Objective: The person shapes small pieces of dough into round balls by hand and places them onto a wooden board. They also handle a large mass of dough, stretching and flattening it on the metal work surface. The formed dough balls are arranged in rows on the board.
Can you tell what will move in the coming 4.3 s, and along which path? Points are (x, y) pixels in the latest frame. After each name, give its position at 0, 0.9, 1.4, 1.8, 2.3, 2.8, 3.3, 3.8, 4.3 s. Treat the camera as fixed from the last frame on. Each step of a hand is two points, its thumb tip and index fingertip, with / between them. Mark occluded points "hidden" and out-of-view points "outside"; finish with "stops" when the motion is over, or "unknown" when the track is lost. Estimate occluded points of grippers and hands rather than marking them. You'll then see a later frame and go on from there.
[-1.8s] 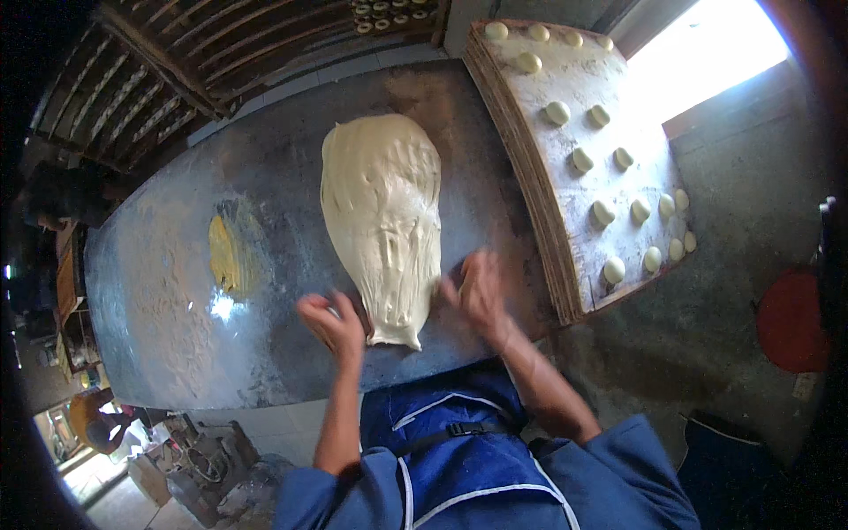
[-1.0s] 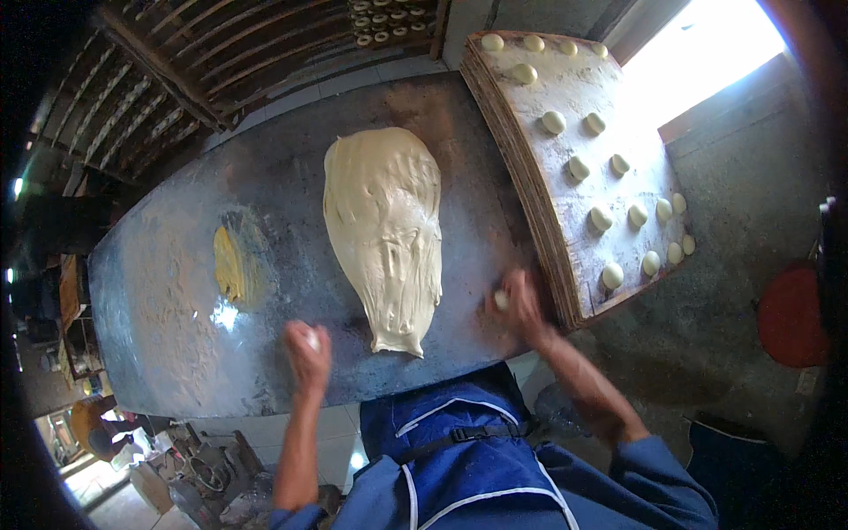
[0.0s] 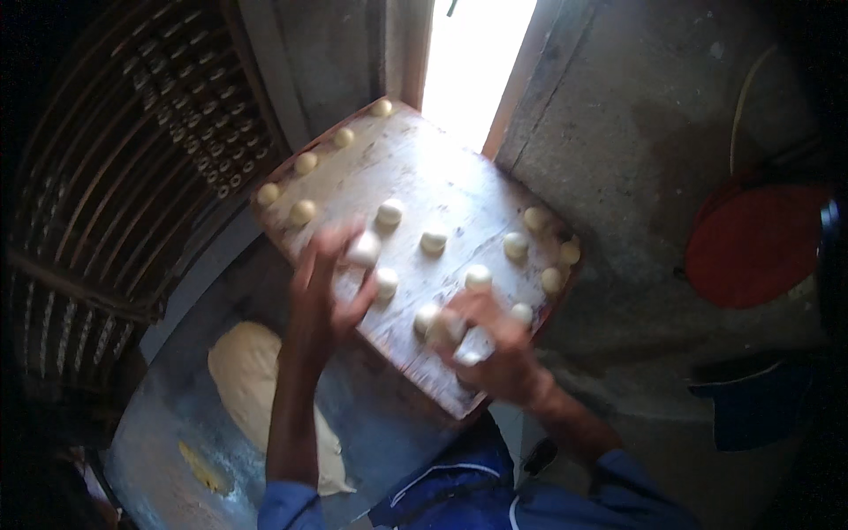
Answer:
large dough mass: (258, 391) (269, 403) (262, 421) (265, 419) (262, 423) (274, 413) stops
small dough ball: (363, 248) (424, 181) stops
small dough ball: (450, 327) (472, 212) stops
small dough ball: hidden hidden hidden (381, 486) outside (304, 505) (291, 488) (273, 491) (300, 514)
small dough ball: hidden hidden hidden outside (402, 496) (409, 446) (398, 425) (387, 403) (412, 432)
left hand: (365, 274)/(358, 225) (343, 512)/(351, 508) (367, 501)/(390, 505) (352, 462)/(360, 465) outside (300, 494)/(289, 501) (289, 477)/(278, 484) (272, 480)/(263, 485) (301, 508)/(294, 510)
right hand: (437, 351)/(443, 320) (350, 484)/(330, 469) (352, 490)/(363, 495) outside (337, 504)/(338, 496) (389, 446)/(383, 430) (360, 438)/(357, 432) (367, 413)/(369, 402) (395, 432)/(397, 427)

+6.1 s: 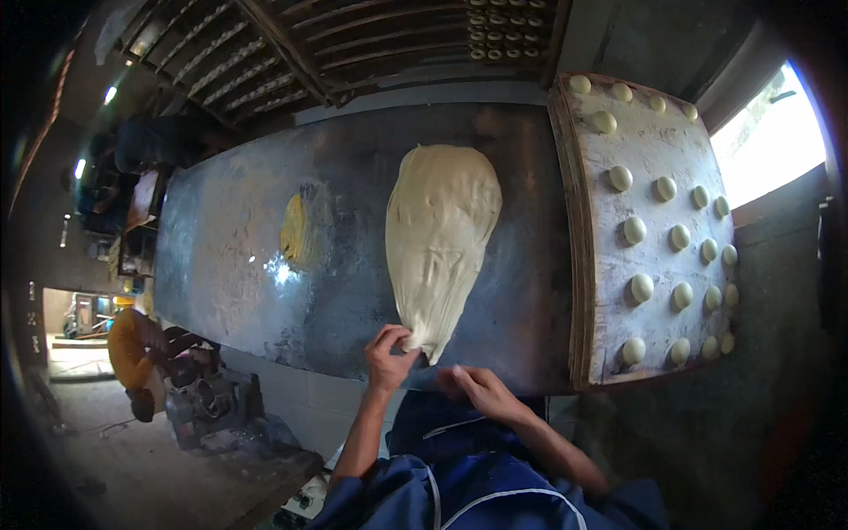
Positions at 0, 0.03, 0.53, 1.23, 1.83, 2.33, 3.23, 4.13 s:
small dough ball: hidden hidden hidden (343, 377) (336, 288) (375, 316) (340, 317) (328, 305)
small dough ball: hidden hidden hidden hidden (523, 322) hidden hidden (496, 337)
left hand: (416, 354)/(407, 334) (420, 357)/(412, 339) (451, 333)/(455, 346) (354, 377)/(357, 373) (351, 287)/(333, 285) (386, 310)/(374, 309) (353, 313)/(344, 306) (337, 293)/(326, 292)
right hand: (451, 376)/(447, 373) (441, 368)/(433, 373) (424, 384)/(437, 390) (385, 336)/(390, 343) (488, 307)/(507, 292) (467, 348)/(483, 342) (486, 335)/(495, 327) (503, 322)/(505, 315)

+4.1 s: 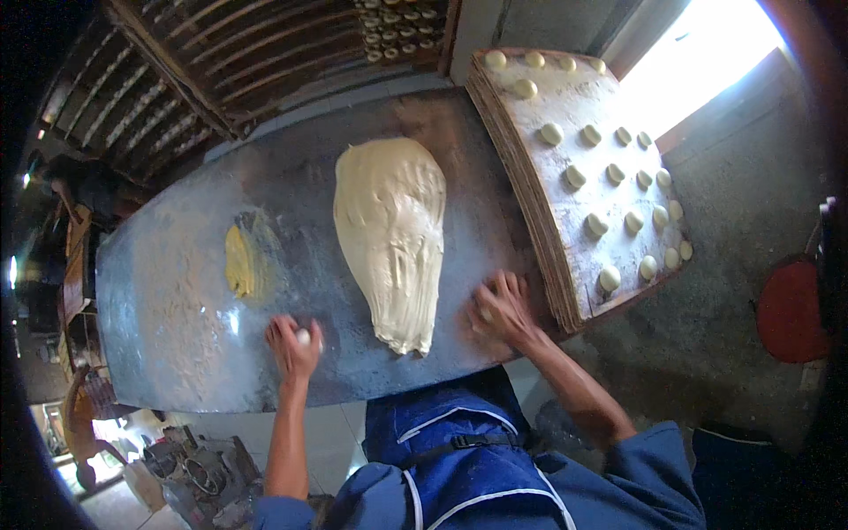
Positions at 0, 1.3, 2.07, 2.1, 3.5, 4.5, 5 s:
large dough mass: (392, 235) (392, 235) (392, 235) (392, 235) (407, 220) stops
small dough ball: (302, 337) (318, 358) (571, 80) (568, 92) stops
small dough ball: (486, 314) hidden (638, 61) (635, 58) (598, 96) stops
left hand: (307, 322)/(296, 324) (320, 346)/(311, 344) (567, 98)/(557, 67) (567, 104)/(557, 74) (416, 316)/(444, 325) (386, 330)/(378, 332) (389, 327)/(380, 326)
right hand: (482, 301)/(483, 294) (482, 315)/(487, 317) (624, 61)/(676, 61) (624, 55)/(677, 58) (441, 362)/(457, 367) (448, 298)/(464, 281) (494, 305)/(503, 294)

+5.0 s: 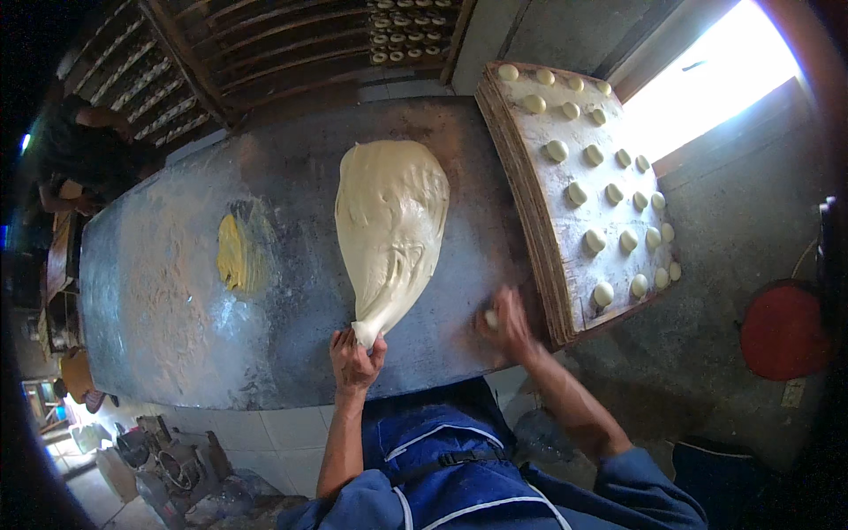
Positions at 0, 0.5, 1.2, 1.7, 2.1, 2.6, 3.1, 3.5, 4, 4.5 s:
large dough mass: (391, 228) (381, 228) (350, 238) (341, 257) (341, 257) (341, 257) (341, 257) (341, 257) (391, 257) (391, 250)
floured wooden board: (590, 189) (590, 189) (590, 189) (590, 189) (577, 186) (580, 185) (589, 182) (587, 182) (588, 170) (588, 170)
small dough ball: (492, 318) (476, 341) (553, 268) (607, 108) stops
left hand: (377, 333)/(367, 331) (372, 335)/(363, 329) (362, 357)/(348, 358) (437, 357)/(428, 355) (532, 316)/(519, 299) (521, 311)/(513, 307) (528, 288)/(517, 287) (539, 270)/(527, 271) (402, 384)/(388, 379) (381, 431)/(383, 431)
right hand: (480, 314)/(490, 304) (467, 333)/(479, 333) (559, 275)/(561, 251) (611, 134)/(656, 115) (670, 272)/(671, 268) (671, 270)/(668, 261) (671, 259)/(673, 261) (673, 256)/(677, 254) (506, 406)/(502, 393) (398, 389)/(397, 392)

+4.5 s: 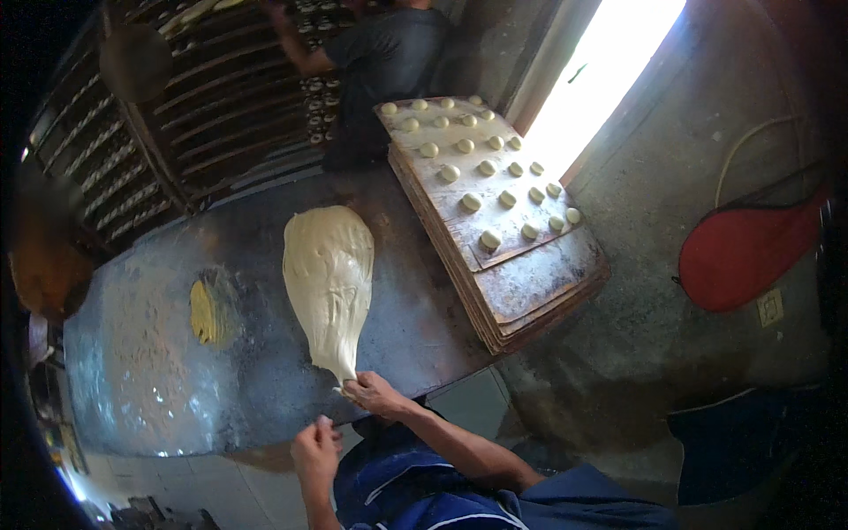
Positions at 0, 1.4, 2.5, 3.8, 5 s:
small dough ball: hidden (296, 412) (280, 386) (313, 392) (272, 379)
small dough ball: hidden (397, 370) (435, 343) (411, 369) hidden
left hand: (326, 419)/(333, 427) (299, 412)/(283, 401) (285, 380)/(275, 379) (320, 379)/(306, 379) (275, 369)/(267, 371)
right hand: (342, 386)/(344, 394) (406, 375)/(394, 353) (419, 351)/(426, 343) (401, 380)/(408, 358) (399, 340)/(403, 333)

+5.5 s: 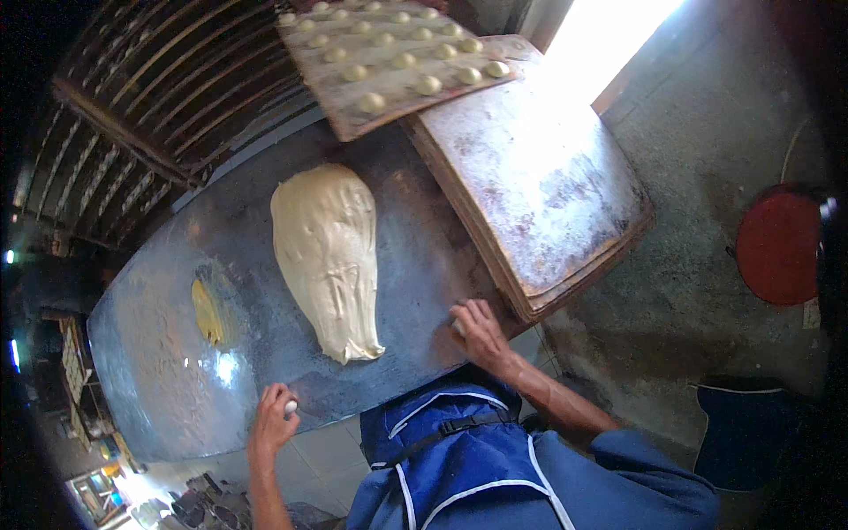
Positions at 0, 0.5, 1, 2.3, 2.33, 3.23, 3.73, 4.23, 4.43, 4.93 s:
large dough mass: (329, 252) (329, 252) (308, 227) (305, 230) (305, 226) stops
small dough ball: (290, 407) (508, 193) (483, 156) stops
small dough ball: (458, 326) (573, 251) (512, 209) stops
small dough ball: hidden hidden hidden (368, 383) (364, 382) (293, 358) (287, 335) (268, 354) (294, 361) (272, 368)
small dough ball: hidden hidden hidden hidden hidden (428, 303) (428, 290) (427, 277) (408, 304) hidden
left hand: (295, 413)/(297, 399) (505, 213)/(512, 158) (346, 322)/(320, 310) (360, 374)/(364, 371) (343, 370)/(346, 365) (296, 344)/(283, 346) (298, 335)/(283, 335) (278, 342)/(269, 345) (289, 345)/(280, 348) (280, 370)/(281, 356)
right hand: (452, 336)/(455, 323) (541, 275)/(598, 232) (416, 353)/(416, 311) (315, 363)/(319, 359) (332, 359)/(333, 353) (415, 307)/(420, 287) (382, 283)/(392, 267) (410, 285)/(414, 272) (397, 295)/(405, 282) (417, 303)/(416, 288)

